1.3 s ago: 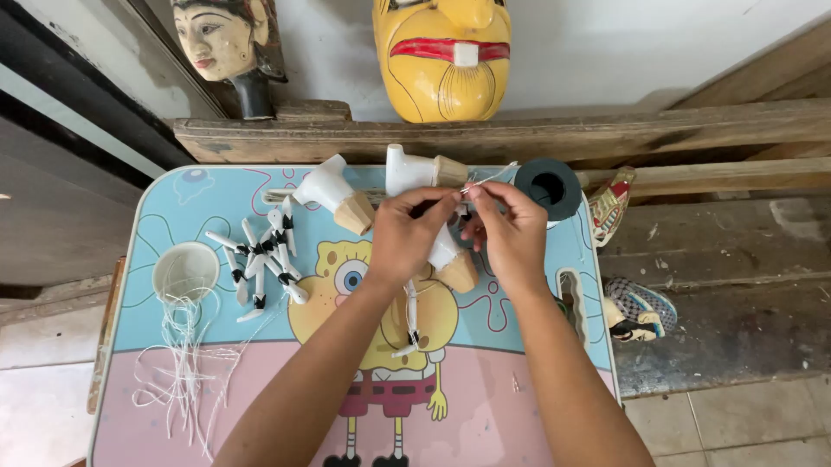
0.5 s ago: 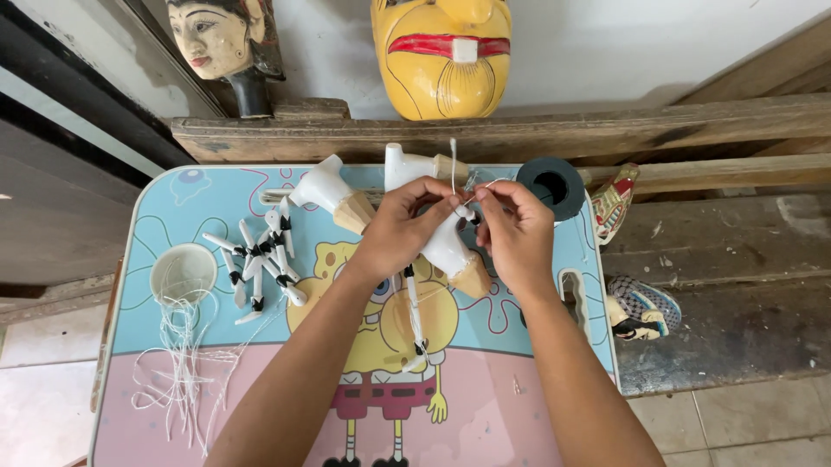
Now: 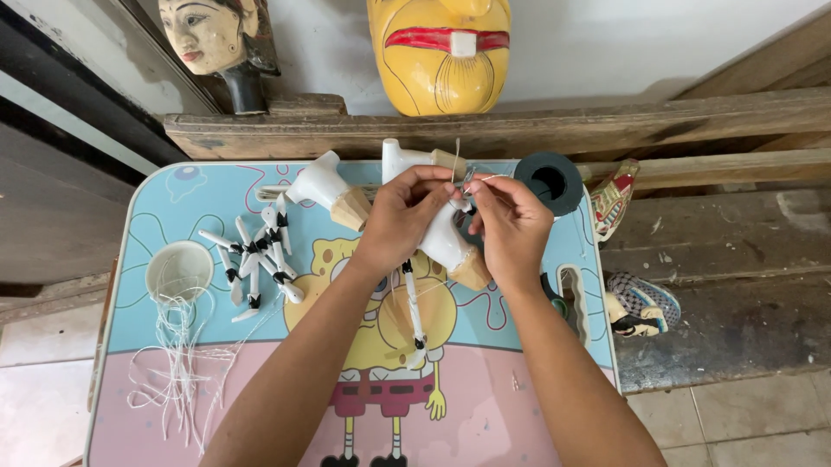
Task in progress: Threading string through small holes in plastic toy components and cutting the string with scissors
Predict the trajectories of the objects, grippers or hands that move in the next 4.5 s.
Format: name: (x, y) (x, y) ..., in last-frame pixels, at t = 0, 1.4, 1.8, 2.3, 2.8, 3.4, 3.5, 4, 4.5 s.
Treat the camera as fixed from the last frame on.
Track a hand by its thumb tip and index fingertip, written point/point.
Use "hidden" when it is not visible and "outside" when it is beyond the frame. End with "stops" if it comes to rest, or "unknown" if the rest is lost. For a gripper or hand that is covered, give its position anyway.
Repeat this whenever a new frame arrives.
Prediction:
short white string: (456, 179) (460, 187) (455, 193) (453, 189) (457, 187) (456, 186) (456, 181) (468, 191) (468, 198)
left hand: (456, 188)/(458, 177) (456, 191)/(453, 184) (456, 194)/(452, 189) (455, 194)/(450, 186) (448, 199)/(442, 193) (448, 198)/(442, 191) (446, 197)/(441, 192) (439, 192)/(439, 198) (441, 191)/(442, 204)
right hand: (476, 186)/(476, 180) (460, 197)/(470, 179) (461, 205)/(465, 181) (458, 201)/(460, 190) (457, 202)/(454, 188) (452, 204)/(456, 182) (454, 202)/(456, 174) (459, 198)/(460, 173) (455, 196)/(453, 170)

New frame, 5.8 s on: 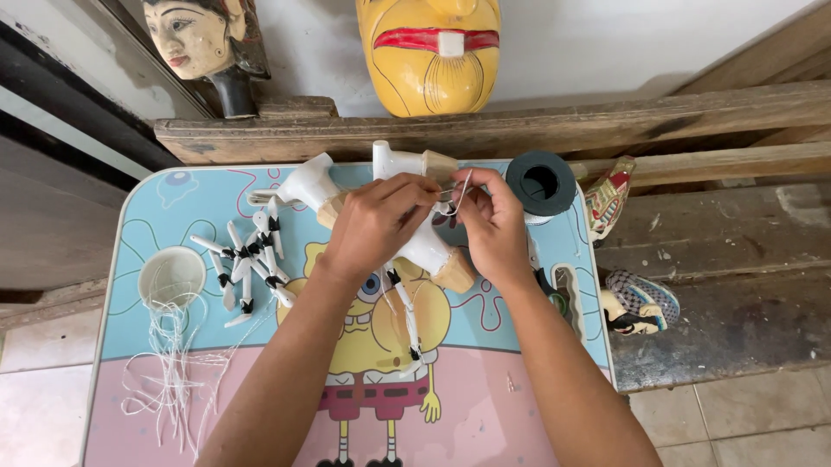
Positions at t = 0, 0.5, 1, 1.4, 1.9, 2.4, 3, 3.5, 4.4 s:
white puppet torso with jointed arms: (432, 250) (434, 252) (429, 247) (431, 240) (428, 226) (427, 221) (430, 238) (437, 244) (430, 238)
short white string: (458, 202) (456, 200) (441, 199) (436, 198) (409, 194) (402, 195) (446, 192) (451, 201) (442, 189)
left hand: (430, 192)/(430, 207) (434, 197)/(435, 205) (425, 203)/(423, 197) (428, 199)/(424, 192) (418, 179)/(413, 182) (417, 166)/(414, 179) (441, 177)/(444, 180) (443, 208)/(460, 177) (430, 188)/(458, 186)
right hand: (458, 196)/(454, 178) (450, 197)/(452, 175) (463, 191)/(457, 183) (470, 190)/(464, 186) (475, 190)/(465, 192) (477, 188)/(466, 188) (467, 197)/(469, 197) (465, 200)/(470, 198) (445, 200)/(451, 186)

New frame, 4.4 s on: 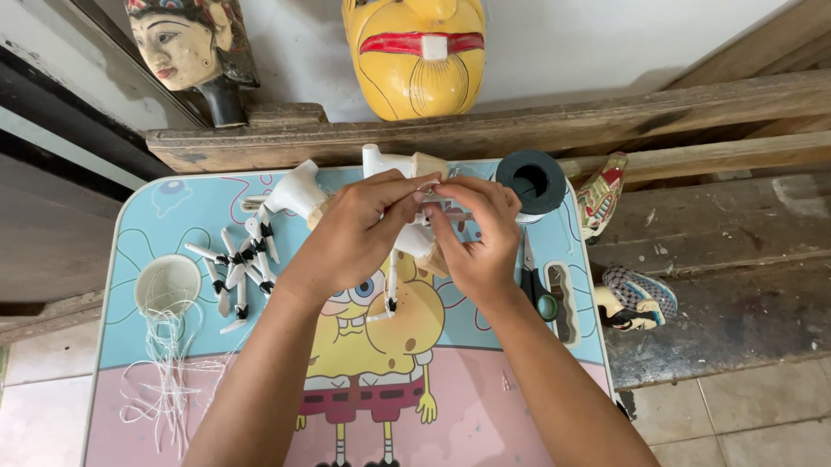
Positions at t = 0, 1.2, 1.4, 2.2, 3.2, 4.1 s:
left hand: (414, 191)/(442, 188) (411, 197)/(426, 199) (414, 192)/(428, 201) (415, 194)/(421, 211) (415, 191)/(424, 205) (403, 184)/(404, 186)
right hand: (431, 202)/(436, 187) (438, 206)/(430, 199) (439, 198)/(430, 192) (453, 194)/(444, 193) (451, 192)/(444, 188) (475, 182)/(471, 179)

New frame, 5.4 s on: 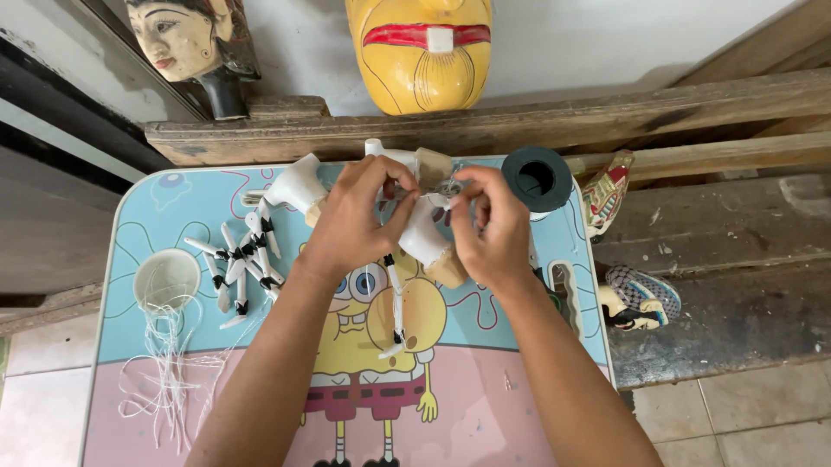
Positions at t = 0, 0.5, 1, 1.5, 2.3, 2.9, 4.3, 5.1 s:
white puppet torso with jointed arms: (427, 237) (419, 230) (426, 210) (517, 167) (557, 148) stops
short white string: (436, 189) (418, 191) (422, 176) (445, 121) (514, 104) (511, 103) (504, 103) (504, 103)
left hand: (416, 193)/(411, 188) (411, 193)/(411, 186) (383, 183)/(394, 161) (381, 176)/(398, 156) (389, 177)/(400, 156) (389, 178)/(400, 157) (401, 193)/(418, 184) (253, 259)/(254, 240)
right hand: (458, 200)/(458, 180) (397, 259)/(420, 192) (413, 239)/(445, 188) (496, 193)/(569, 149) (535, 161)/(602, 134) (532, 166)/(599, 140) (432, 216)/(431, 215) (434, 213)/(432, 214)

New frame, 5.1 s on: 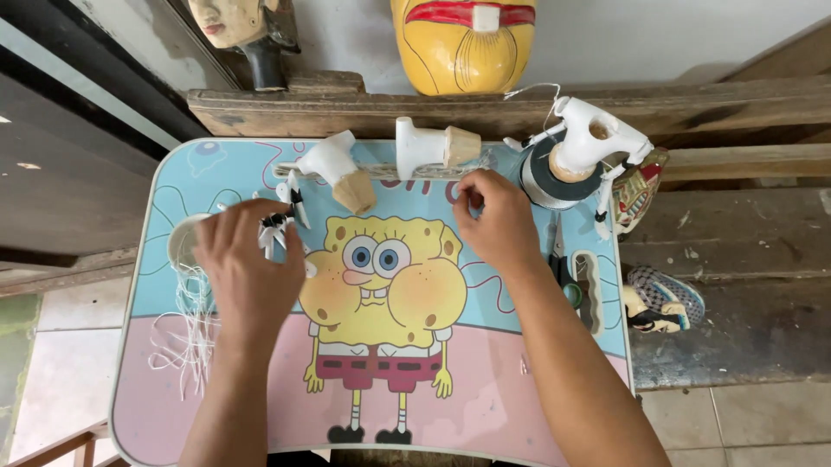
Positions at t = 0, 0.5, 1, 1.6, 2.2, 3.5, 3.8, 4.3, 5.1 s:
white jointed puppet arm with black band: hidden (274, 230) (366, 227) (425, 248) (473, 226) (473, 224) (470, 223) (465, 218) (457, 215)
white jointed puppet arm with black band: hidden hidden hidden (295, 234) (295, 234) (313, 246) (322, 246) (402, 238) (387, 219)
left hand: (284, 227)/(286, 207) (297, 214)/(284, 207) (367, 238)/(369, 226) (422, 258)/(413, 253) (280, 252)/(307, 234) (307, 255)/(315, 248) (322, 247)/(329, 245) (397, 240)/(412, 240) (379, 231)/(396, 206)
right hand: (461, 195)/(459, 196) (461, 195)/(459, 197) (454, 202)/(450, 198) (424, 255)/(427, 236) (485, 225)/(474, 221) (484, 220)/(474, 217) (482, 219)/(473, 217) (478, 216)/(464, 209) (465, 216)/(455, 209)

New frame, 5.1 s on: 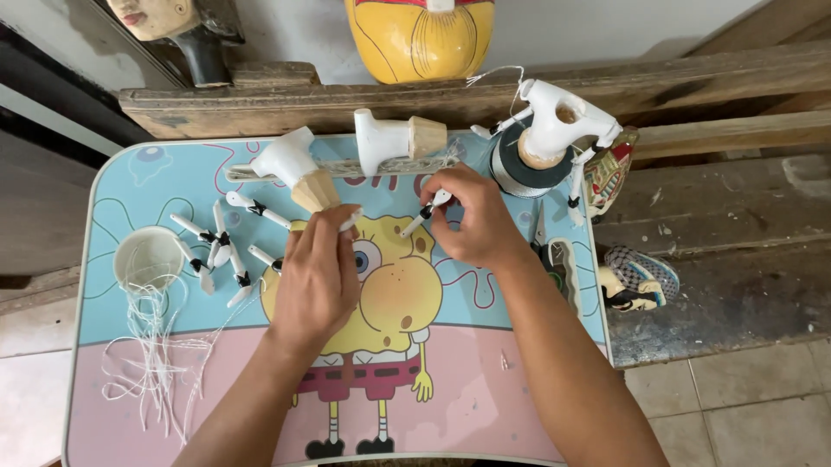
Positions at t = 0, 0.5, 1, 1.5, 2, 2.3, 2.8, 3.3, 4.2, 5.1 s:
white jointed puppet arm with black band: (426, 211) (422, 208) (420, 218) (408, 230) stops
white jointed puppet arm with black band: (348, 223) (341, 244) (380, 249) (379, 241) (378, 241) (372, 240) (373, 241) (362, 235) (374, 234) (376, 235)
left hand: (342, 235)/(359, 207) (354, 243)/(343, 239) (394, 247)/(391, 236) (394, 240)/(391, 232) (395, 238)/(391, 232) (390, 235)/(386, 228) (391, 238)/(386, 233) (381, 239)/(372, 203) (385, 231)/(385, 217) (386, 232)/(388, 219)
right hand: (435, 212)/(423, 205) (433, 213)/(421, 203) (414, 225)/(407, 217) (406, 229)/(404, 228) (412, 219)/(412, 219) (413, 212)/(412, 213) (408, 223)/(404, 223) (411, 217)/(406, 216) (405, 218)/(412, 217) (406, 223)/(414, 222)

